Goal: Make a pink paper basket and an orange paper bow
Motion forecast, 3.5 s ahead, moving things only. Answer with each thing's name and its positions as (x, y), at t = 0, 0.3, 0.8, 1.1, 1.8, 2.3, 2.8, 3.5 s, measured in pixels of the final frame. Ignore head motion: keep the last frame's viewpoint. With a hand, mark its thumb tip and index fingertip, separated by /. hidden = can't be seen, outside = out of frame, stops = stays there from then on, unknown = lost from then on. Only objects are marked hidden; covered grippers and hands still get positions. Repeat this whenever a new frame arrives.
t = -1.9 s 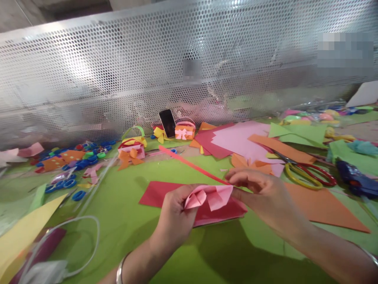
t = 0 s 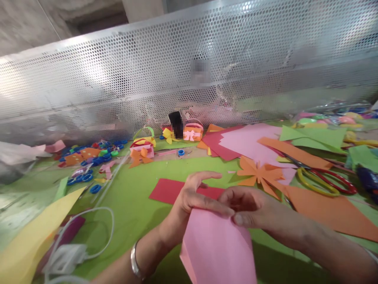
pink paper basket with green stripe: (217, 248) (217, 199) (221, 203) (219, 202) (216, 205) (220, 201) (212, 192) (213, 193)
long red paper strip: (236, 224) (250, 247) (234, 250) (229, 247) (275, 182) (240, 181) (241, 179) (238, 184)
left hand: (227, 215)/(233, 212) (195, 168)/(205, 175) (216, 189)/(198, 206) (208, 187)/(194, 204) (207, 183)/(200, 201) (209, 182)/(206, 196) (208, 194)/(204, 176) (207, 186)/(204, 173)
right hand: (231, 221)/(222, 210) (231, 189)/(228, 180) (230, 181)/(236, 193) (226, 192)/(229, 172) (241, 192)/(240, 195) (238, 178)/(234, 177) (239, 181)/(243, 178) (233, 183)/(239, 182)

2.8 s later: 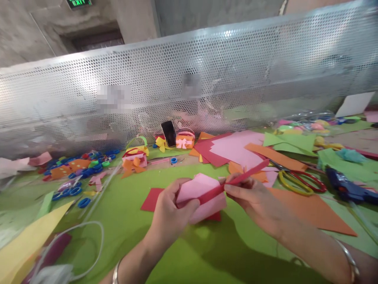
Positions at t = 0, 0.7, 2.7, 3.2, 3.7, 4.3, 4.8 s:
pink paper basket with green stripe: (202, 199) (204, 200) (198, 202) (193, 209) stops
long red paper strip: (227, 185) (225, 189) (248, 209) (240, 214) (239, 216) (239, 217) (232, 217)
scissors with yellow and red handles: (294, 177) (294, 177) hidden (274, 270) (270, 259) (272, 259) (274, 262)
left hand: (199, 201)/(195, 184) (198, 193)/(195, 181) (214, 215)/(219, 221) (215, 228)/(220, 235) (220, 225)/(220, 234) (222, 225)/(220, 235) (223, 227)/(220, 235)

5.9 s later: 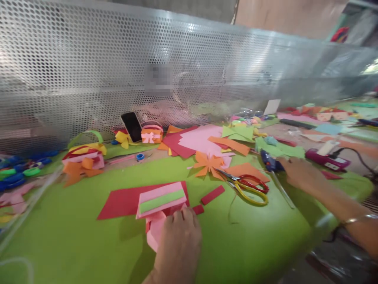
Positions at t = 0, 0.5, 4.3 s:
pink paper basket with green stripe: (161, 208) (163, 211) (167, 204)
long red paper strip: (198, 210) (199, 211) (196, 219)
dark blue glue gun: (272, 163) (263, 208) (261, 159)
left hand: (178, 226)/(187, 215) (189, 231)/(193, 214) (189, 227)/(190, 219)
right hand: (277, 166)/(278, 161) (270, 228)/(278, 245) (186, 201)/(170, 177)

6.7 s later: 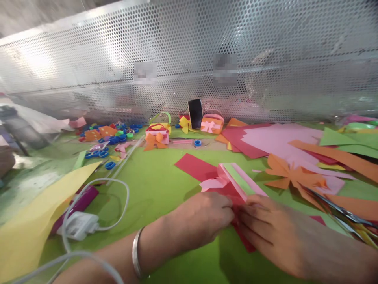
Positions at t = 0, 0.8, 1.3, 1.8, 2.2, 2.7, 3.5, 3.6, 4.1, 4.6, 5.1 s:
pink paper basket with green stripe: (232, 189) (233, 189) (230, 185) (234, 179) (234, 183) (221, 172) (228, 173) (231, 173) (233, 171) (238, 172) (242, 174)
long red paper strip: (243, 235) (241, 235) (240, 230) (239, 223) (249, 234) (234, 210) (240, 203) (239, 205) (238, 203) (241, 201) (243, 205)
left hand: (228, 220)/(224, 226) (227, 219)/(228, 226) (225, 216)/(225, 226) (227, 204)/(235, 209) (250, 199)/(250, 220) (224, 199)/(235, 193) (237, 199)/(235, 195) (236, 200)/(236, 197) (235, 201)/(240, 196) (238, 200)/(240, 199) (247, 206)/(244, 200)
right hand: (247, 234)/(237, 230) (252, 246)/(236, 239) (242, 229)/(239, 233) (240, 213)/(239, 223) (263, 227)/(242, 226) unknown

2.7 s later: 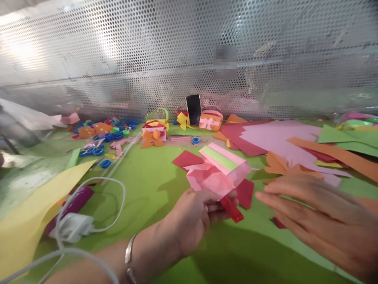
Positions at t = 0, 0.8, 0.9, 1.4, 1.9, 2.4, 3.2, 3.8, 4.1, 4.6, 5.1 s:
pink paper basket with green stripe: (219, 171) (226, 171) (229, 171) (231, 169) (236, 170) (240, 173) (235, 177) (225, 164) (235, 182) (245, 217) (285, 244)
long red paper strip: (232, 209) (237, 203) (236, 204) (236, 202) (239, 200) (241, 205) (241, 212) hidden hidden hidden (249, 196)
left hand: (221, 198)/(233, 192) (235, 199)/(232, 194) (234, 200)/(233, 196) (233, 201)/(238, 196) (236, 200)/(238, 199) (245, 206)/(242, 200) (239, 202)/(236, 202) (216, 190)/(218, 186) (211, 198)/(218, 197) (212, 177)/(219, 186) (236, 206)/(245, 223)

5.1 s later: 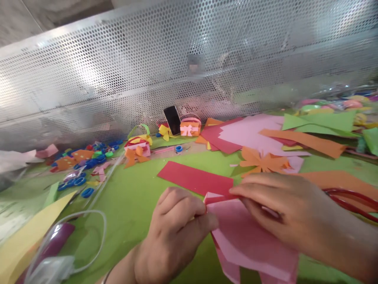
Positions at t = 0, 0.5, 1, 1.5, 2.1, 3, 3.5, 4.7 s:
pink paper basket with green stripe: (251, 238) (250, 236) (231, 229) (216, 202) (220, 197) (222, 193) (229, 213) (211, 200)
long red paper strip: (220, 199) (232, 200) (247, 201) (217, 172) (215, 170) (213, 167) hidden (206, 179)
left hand: (206, 211)/(217, 226) (202, 204)/(210, 215) (189, 199)/(197, 207) (178, 191)/(186, 199) (183, 188)/(184, 194) (192, 189)/(191, 191) (195, 188)/(199, 192) (191, 193)/(208, 185)
right hand: (243, 198)/(228, 203) (239, 194)/(226, 203) (249, 164)/(233, 170) (242, 184)/(229, 191) (245, 177)/(230, 172) (235, 176)/(228, 171) (231, 182)/(230, 186) (235, 192)/(216, 192)

